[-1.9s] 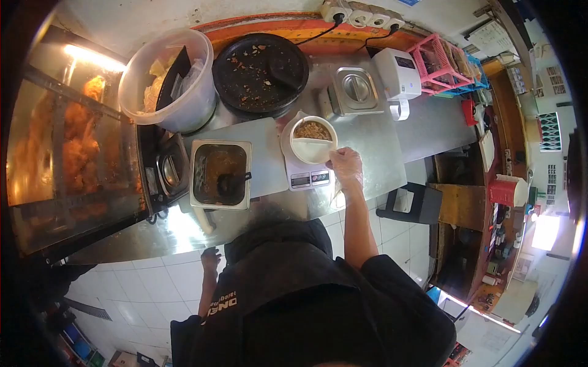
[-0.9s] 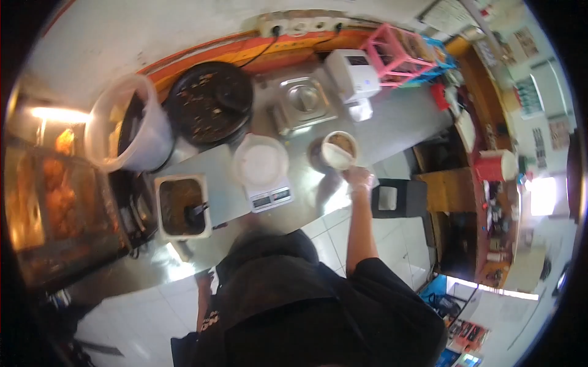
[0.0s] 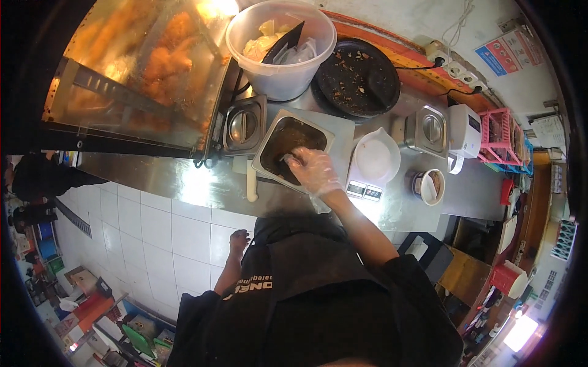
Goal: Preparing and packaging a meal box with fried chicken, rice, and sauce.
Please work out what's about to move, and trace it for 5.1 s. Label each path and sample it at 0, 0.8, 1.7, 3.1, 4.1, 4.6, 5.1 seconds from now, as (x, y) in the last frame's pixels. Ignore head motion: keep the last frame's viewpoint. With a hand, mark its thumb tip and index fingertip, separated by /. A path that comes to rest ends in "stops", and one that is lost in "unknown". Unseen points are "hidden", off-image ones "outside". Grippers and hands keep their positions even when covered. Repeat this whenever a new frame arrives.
black ladle: (285, 161) (295, 156) (448, 185) hidden hidden hidden (295, 152)
left hand: (245, 231)/(246, 230) (240, 222)/(242, 220) (245, 230)/(247, 224) (185, 227)/(189, 228) unknown
right hand: (290, 159)/(297, 156) (331, 150)/(332, 150) (451, 195)/(454, 194) (384, 160)/(381, 152) (335, 165)/(354, 166) (331, 202)/(347, 199) (275, 210)/(287, 202)

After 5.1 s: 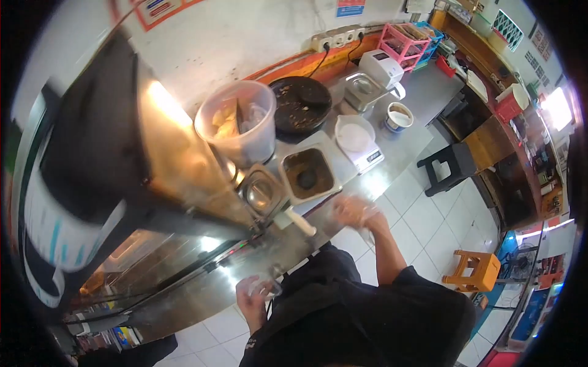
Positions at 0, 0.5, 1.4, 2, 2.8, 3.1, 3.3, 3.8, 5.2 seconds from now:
black ladle: (307, 179) (307, 179) (307, 179) (307, 179) (303, 177) (296, 169) (299, 171) (310, 177) (302, 180)
small clear plastic cup: (265, 290) (356, 133) stops
left hand: (259, 290)/(247, 278) (333, 214)/(330, 208) (305, 227)/(300, 218) (298, 224)/(294, 215) (299, 215)/(291, 213) (295, 209)/(289, 210) stops
right hand: (334, 216)/(334, 206) (352, 149)/(362, 121) (379, 167)/(378, 157) (376, 162)/(377, 157) (314, 174)/(313, 168) (310, 173)/(308, 170) (316, 180)/(315, 178) (310, 177)/(312, 178) (297, 168)/(301, 169)

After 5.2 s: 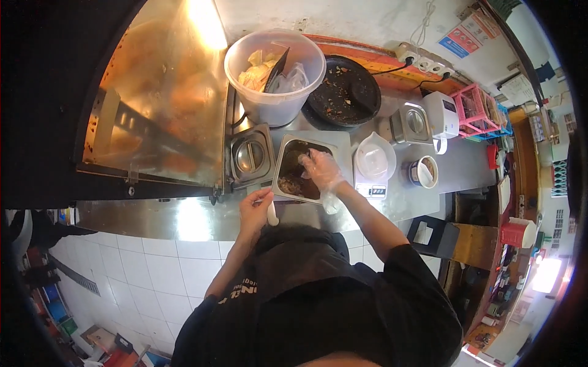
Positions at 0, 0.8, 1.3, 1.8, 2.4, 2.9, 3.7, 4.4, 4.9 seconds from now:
black ladle: (298, 172) (295, 192) (295, 182) (307, 171) (356, 159) (383, 159) (394, 158) (301, 158) (300, 167)
left hand: (271, 194)/(270, 190) (272, 194)/(271, 191) (272, 195)/(271, 190) (254, 211)/(256, 211) (250, 213)/(253, 215) (248, 222)/(249, 221) (262, 225)/(262, 222) (275, 198)/(270, 195) (275, 195)/(270, 189)
right hand: (301, 158)/(304, 161) (302, 204)/(301, 199) (300, 157)/(304, 158) (331, 149)/(328, 151) (378, 156)/(376, 155) (401, 157)/(397, 159) (412, 159)/(410, 162) (303, 172)/(301, 168) (310, 172)/(308, 169)

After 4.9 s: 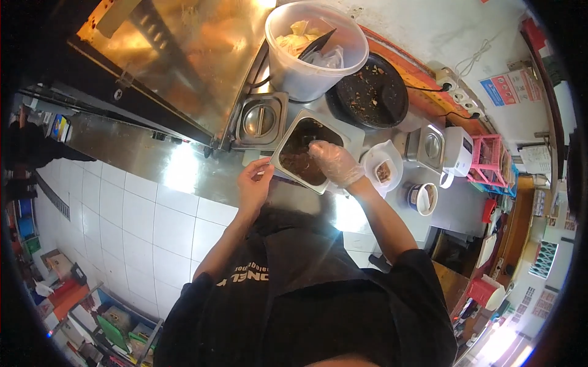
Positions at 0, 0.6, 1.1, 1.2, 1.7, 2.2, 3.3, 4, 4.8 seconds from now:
black ladle: (308, 147) (307, 153) (308, 158) (305, 165) (304, 152) (301, 153) (301, 176) (298, 157) (392, 172)
left hand: (272, 168)/(269, 160) (272, 168)/(270, 161) (271, 168)/(270, 162) (271, 167)/(269, 162) (271, 168)/(269, 162) (271, 168)/(269, 163) (272, 168)/(270, 162) (253, 179)/(253, 173) (218, 178)/(220, 175)
right hand: (315, 156)/(315, 152) (303, 150)/(307, 147) (308, 161)/(310, 155) (308, 168)/(310, 162) (312, 147)/(313, 140) (312, 139)/(318, 135) (309, 179)/(307, 171) (328, 135)/(324, 136) (407, 180)/(408, 181)

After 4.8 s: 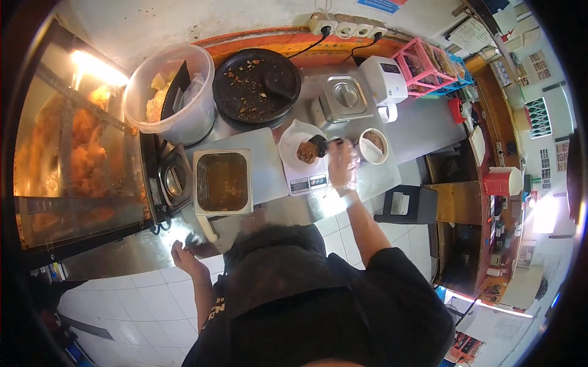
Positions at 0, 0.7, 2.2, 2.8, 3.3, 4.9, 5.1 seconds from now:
black ladle: (317, 146) (327, 142) (230, 187) (230, 187) (230, 187) hidden hidden
small clear plastic cup: (307, 151) (307, 151) (309, 150) (362, 174) (357, 177) stops
steel pan of brown sauce: (222, 182) (222, 182) (222, 182) (222, 182) (222, 182) (207, 239) (176, 272)
square steel pan lid: (175, 180) (175, 180) (175, 180) (175, 180) (174, 173) (205, 234) (174, 270)
left hand: (178, 242)/(179, 239) (176, 248)/(176, 245) (180, 244)/(181, 241) (182, 211)/(176, 205) (177, 175)/(168, 171) (197, 263)/(195, 256) (174, 295)/(172, 290)
right hand: (332, 145)/(334, 145) (350, 144)/(351, 142) (305, 159)/(315, 137) (351, 179)/(369, 168) (345, 178)/(367, 168) (241, 242)/(243, 235) (202, 275)/(205, 269)

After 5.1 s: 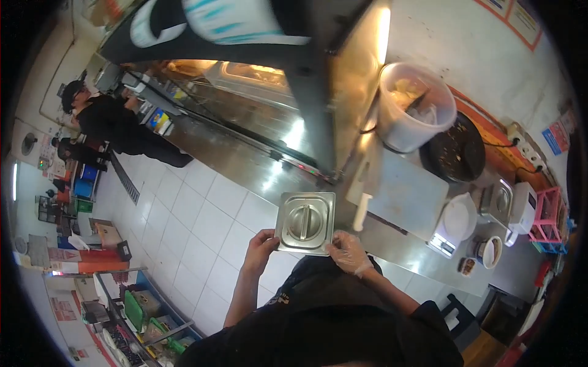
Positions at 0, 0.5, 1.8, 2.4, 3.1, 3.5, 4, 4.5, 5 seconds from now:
white paper bowl with divider: (491, 251) (491, 251) (491, 251) (491, 251) (491, 252) (504, 275) (531, 284) (549, 280) (549, 280)
small clear plastic cup: (468, 266) (468, 266) (468, 266) (468, 266) (471, 269) (478, 273) (515, 275) (533, 276) (533, 276)
steel pan of brown sauce: (306, 225) (254, 186) (189, 138) hidden hidden hidden hidden hidden hidden
square steel pan lid: (305, 222) (252, 182) (192, 135) hidden hidden hidden hidden hidden hidden
left hand: (277, 238)/(279, 232) (231, 198)/(232, 192) (194, 156)/(195, 151) (393, 311)/(406, 293) (458, 275)/(470, 250) (460, 275)/(470, 257) (496, 279)/(505, 265) (512, 279)/(518, 263) unknown
right hand: (328, 245)/(333, 242) (269, 204)/(274, 203) (323, 231)/(322, 242) (433, 273)/(437, 269) (483, 258)/(479, 259) (479, 279)/(477, 280) (503, 290)/(501, 291) (482, 298)/(479, 298) unknown

